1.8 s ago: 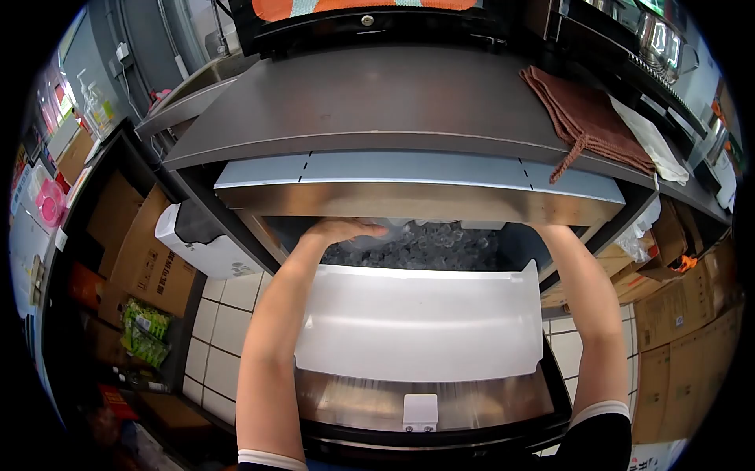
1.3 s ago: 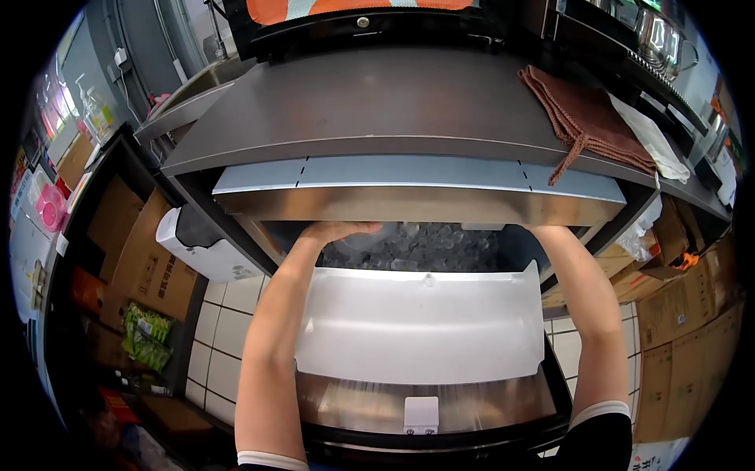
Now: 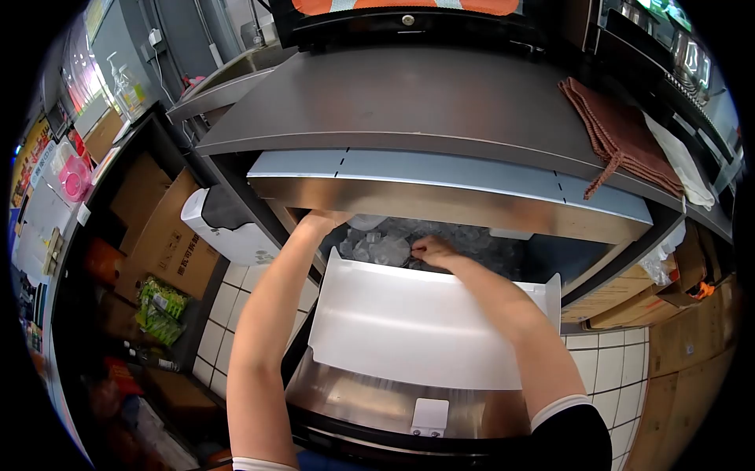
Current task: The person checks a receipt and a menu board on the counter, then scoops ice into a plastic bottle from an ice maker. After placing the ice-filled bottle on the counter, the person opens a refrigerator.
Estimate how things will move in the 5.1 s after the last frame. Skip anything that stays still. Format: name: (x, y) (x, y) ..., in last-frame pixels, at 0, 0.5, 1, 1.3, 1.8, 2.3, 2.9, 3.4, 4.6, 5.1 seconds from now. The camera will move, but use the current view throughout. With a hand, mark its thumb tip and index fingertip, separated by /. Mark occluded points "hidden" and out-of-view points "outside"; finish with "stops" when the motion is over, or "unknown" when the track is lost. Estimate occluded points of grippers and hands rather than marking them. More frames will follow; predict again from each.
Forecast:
clear plastic bottle: (366, 221) (380, 227) (403, 236) (401, 236) (398, 234) (377, 227) (368, 223) (393, 233) (396, 238) (375, 223)
metal ice scoop: (387, 251) (469, 232) hidden hidden hidden (475, 250) (400, 251) (483, 230) hidden (454, 235)
left hand: (341, 164)/(356, 166) (355, 194)/(377, 184) (425, 222)/(417, 208) (419, 226)/(409, 205) (417, 231)/(406, 217) (394, 196)/(386, 197) (373, 191)/(364, 179) (415, 225)/(403, 202) (416, 224)/(403, 223) (360, 164)/(368, 167)
right hand: (412, 252)/(413, 252) (511, 224)/(512, 219) (537, 210)/(537, 195) (533, 209)/(533, 196) (529, 210)/(528, 197) (496, 226)/(495, 217) (429, 253)/(433, 256) (531, 209)/(533, 210) (526, 198)/(526, 192) (474, 221)/(472, 214)

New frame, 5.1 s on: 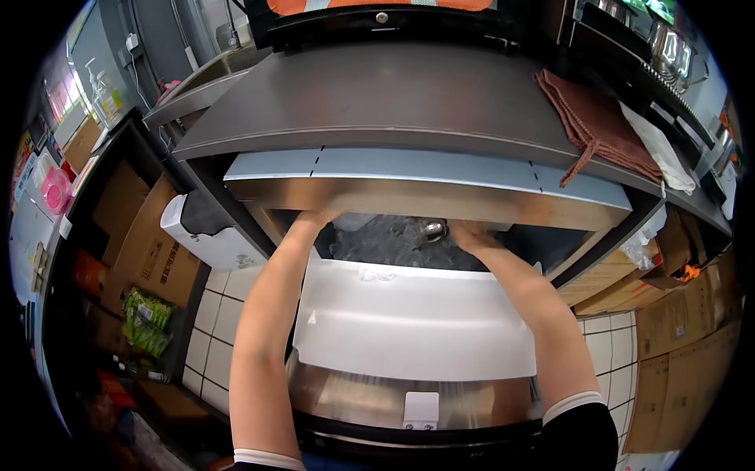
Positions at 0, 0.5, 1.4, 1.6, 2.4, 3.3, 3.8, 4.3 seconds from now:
clear plastic bottle: (353, 221) (352, 220) (376, 234) (376, 232) (375, 234) (365, 222) (348, 222) (380, 232)
metal ice scoop: (433, 230) (378, 255) hidden hidden hidden (406, 246) (405, 232) hidden
left hand: (336, 163)/(344, 166) (362, 179)/(353, 172) (390, 225)/(374, 209) (390, 227)/(374, 222) (387, 225)/(368, 226) (358, 199)/(352, 201) (362, 201)/(350, 192) (400, 222)/(388, 206)
right hand: (451, 215)/(449, 208) (407, 257)/(409, 259) (509, 192)/(510, 190) (511, 193)/(511, 190) (500, 193)/(499, 188) (431, 236)/(431, 232) (441, 228)/(443, 231) (506, 198)/(507, 192)

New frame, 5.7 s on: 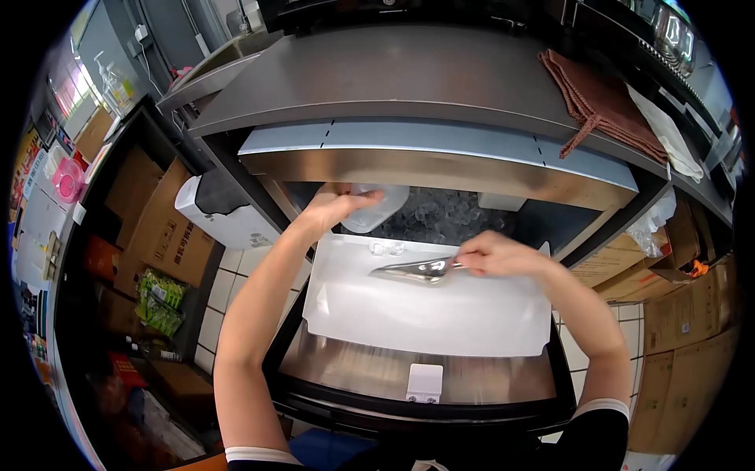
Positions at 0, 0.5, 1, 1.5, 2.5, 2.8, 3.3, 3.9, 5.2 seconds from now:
clear plastic bottle: (374, 207) (352, 230) (267, 254) (202, 306) (218, 298) (223, 289) (229, 278) (227, 274) (244, 280)
metal ice scoop: (415, 271) (543, 246) (426, 206) (346, 200) (342, 195) (334, 193) stops
brown cloth: (599, 104) (599, 104) (599, 104) (599, 104) (599, 104) (599, 104) (599, 104) (577, 80) (386, 255)
left hand: (379, 192)/(366, 193) (341, 252)/(338, 233) (237, 292)/(244, 269) (179, 335)/(188, 315) (193, 333)/(205, 303) (198, 327)/(210, 298) (200, 314)/(213, 291) (192, 306)/(203, 283) (213, 305)/(225, 288)
right hand: (460, 257)/(467, 266) (572, 261)/(570, 252) (476, 220)/(475, 211) (328, 151)/(330, 146) (329, 140)/(329, 132) (333, 144)/(333, 137) (336, 158)/(338, 151) (579, 94)/(592, 87) (404, 266)/(386, 257)

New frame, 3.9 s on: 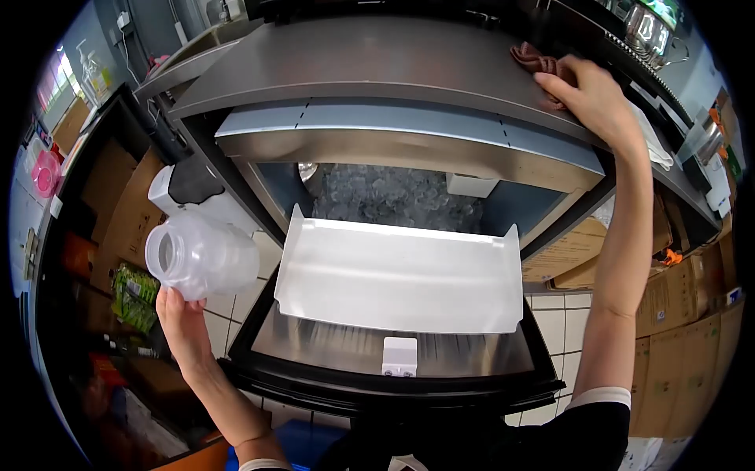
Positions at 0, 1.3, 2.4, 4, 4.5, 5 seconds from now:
clear plastic bottle: (203, 256) (219, 261) (189, 239) (207, 276) (135, 317) hidden
brown cloth: (545, 71) (357, 238) (556, 73) hidden hidden hidden
ice maker door with white liner: (400, 311) (400, 311) (399, 312) (289, 230) stops
left hand: (169, 287)/(179, 266) (190, 286)/(201, 271) (158, 266)/(170, 257) (197, 283)/(210, 290) unknown
right hand: (547, 82)/(560, 78) (374, 249)/(357, 240) (511, 387)/(492, 348) (531, 138)/(547, 108) unknown

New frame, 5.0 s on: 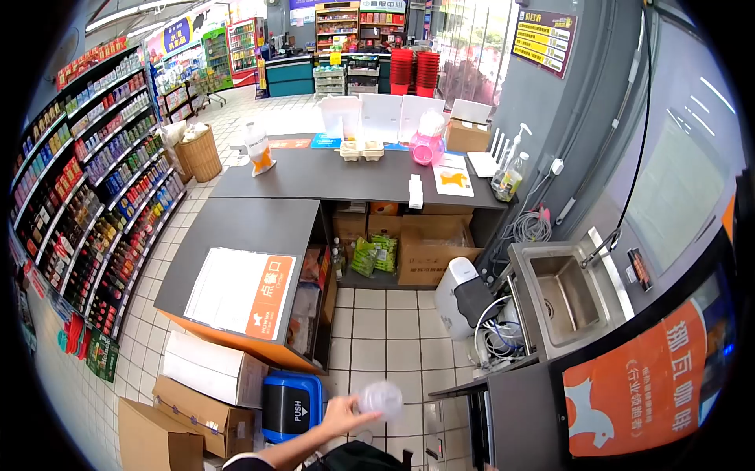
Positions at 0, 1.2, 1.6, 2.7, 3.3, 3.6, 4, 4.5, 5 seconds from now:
clear plastic bottle: (381, 403) (370, 217) (358, 184) (378, 167) stops
left hand: (378, 406)/(370, 396) (373, 219)/(369, 226) (359, 185)/(358, 190) (378, 167)/(372, 172) (376, 203)/(374, 216) (384, 202)/(379, 207) (388, 202)/(384, 208) (388, 200)/(386, 203) (403, 204)/(403, 199)
right hand: (471, 458)/(475, 457) (418, 257)/(419, 263) (406, 226)/(408, 237) (418, 222)/(419, 226) (429, 199)/(431, 198) (425, 200)/(428, 196) (425, 204)/(428, 199) stops

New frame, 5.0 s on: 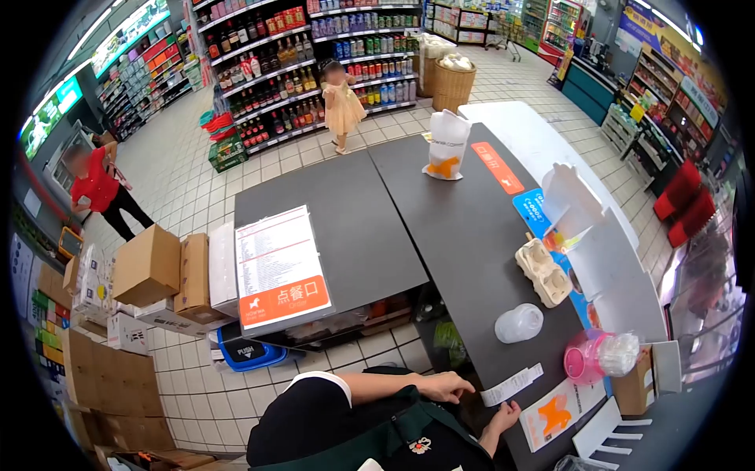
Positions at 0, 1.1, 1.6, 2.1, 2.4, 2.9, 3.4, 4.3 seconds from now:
left hand: (456, 399)/(469, 394) (450, 388)/(457, 384) (463, 402)/(475, 398) (463, 401)/(475, 399) (462, 402)/(475, 399) (447, 377)/(460, 368) (442, 386)/(448, 373) (439, 385)/(447, 371)
right hand: (503, 403)/(511, 401) (497, 404)/(507, 403) (498, 406)/(513, 398) (494, 409)/(512, 391) (492, 411)/(508, 393) (492, 412)/(505, 395) (493, 410)/(504, 395) (481, 415)/(504, 402)

